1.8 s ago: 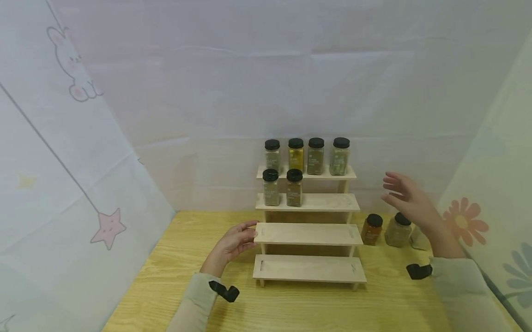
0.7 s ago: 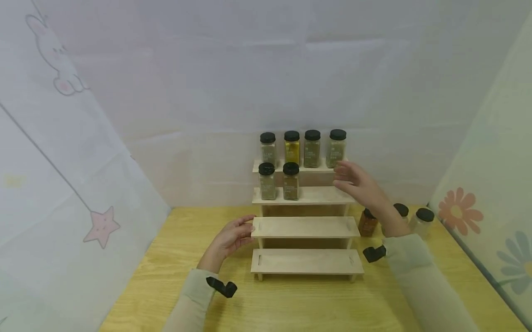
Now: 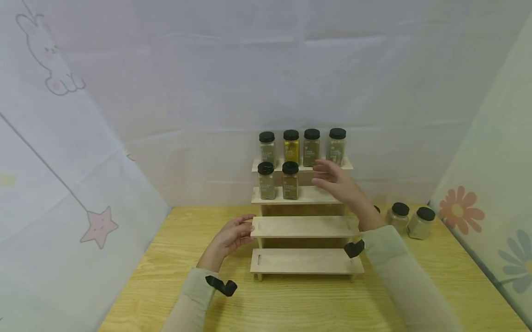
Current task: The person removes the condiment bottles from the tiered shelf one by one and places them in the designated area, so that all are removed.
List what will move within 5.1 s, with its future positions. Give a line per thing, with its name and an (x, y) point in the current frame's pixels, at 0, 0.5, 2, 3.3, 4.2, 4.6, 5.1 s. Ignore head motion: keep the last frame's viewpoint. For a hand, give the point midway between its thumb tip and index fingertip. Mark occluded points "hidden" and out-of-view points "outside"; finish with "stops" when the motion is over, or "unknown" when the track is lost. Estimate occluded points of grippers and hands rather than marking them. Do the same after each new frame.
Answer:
black-lidded jar of brown spice: (290, 181) (290, 181) (290, 181) (351, 187) (377, 211) (380, 221) (380, 229)
right hand: (308, 171) (294, 170) (281, 172) (343, 179) (372, 203) (374, 213) (375, 222)

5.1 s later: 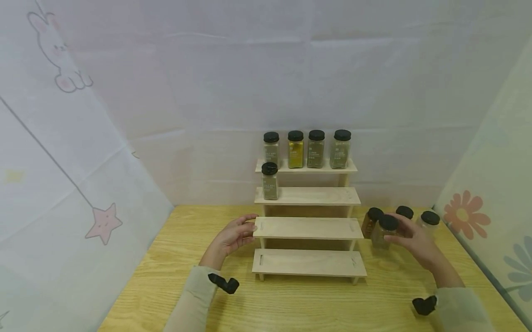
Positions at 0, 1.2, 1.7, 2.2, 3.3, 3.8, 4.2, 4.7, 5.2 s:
black-lidded jar of brown spice: (384, 232) (382, 243) stops
right hand: (379, 225) (376, 236) (376, 230) (366, 201) (300, 175) (283, 172) (269, 170) (261, 170) (259, 171)

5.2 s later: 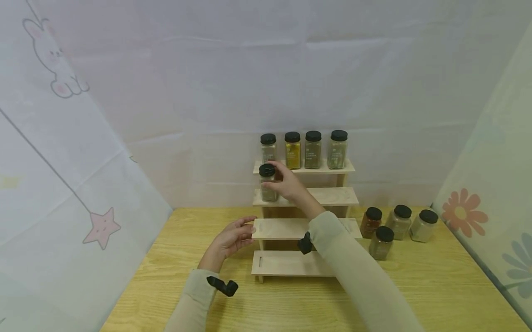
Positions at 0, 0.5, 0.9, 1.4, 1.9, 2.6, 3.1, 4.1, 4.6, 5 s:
black-lidded jar of pale gray-green spice: (269, 183) (275, 184) (293, 186) (327, 191) (358, 201) (395, 218) (412, 228) (416, 243) (416, 247) (415, 249)
right hand: (257, 173) (262, 174) (283, 177) (316, 181) (349, 191) (388, 208) (406, 220) (410, 233) (410, 236) (407, 238)

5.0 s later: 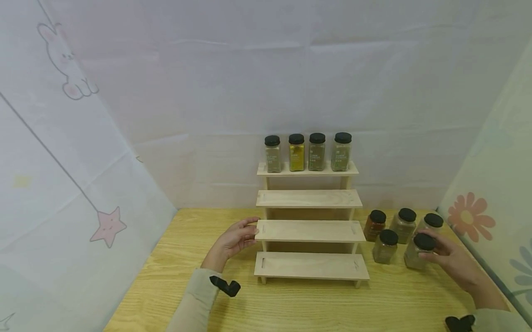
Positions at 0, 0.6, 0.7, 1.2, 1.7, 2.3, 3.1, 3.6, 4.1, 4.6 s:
right hand: (412, 241) (408, 240) (408, 240) (412, 234) (402, 200) (368, 165) (347, 146) (337, 140) stops

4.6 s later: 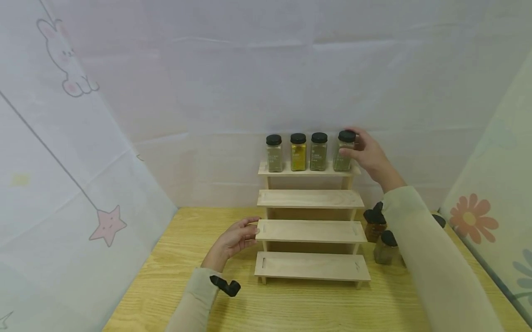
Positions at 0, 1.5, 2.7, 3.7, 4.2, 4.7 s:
black-lidded jar of green herbs: (344, 151) (393, 166) (435, 191) (460, 215) (462, 226) (462, 234)
right hand: (335, 139) (387, 155) (428, 181) (454, 202) (456, 213) (454, 223)

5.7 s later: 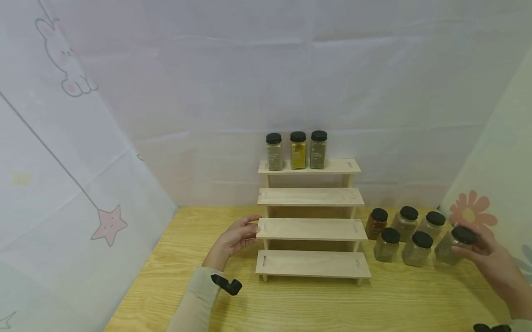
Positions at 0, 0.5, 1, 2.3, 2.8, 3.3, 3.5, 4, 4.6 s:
black-lidded jar of green herbs: (455, 245) (454, 250) (450, 253) (446, 252) stops
right hand: (448, 234) (447, 237) (443, 240) (439, 235) (436, 215) (418, 197) (409, 189) (393, 176) (374, 163)

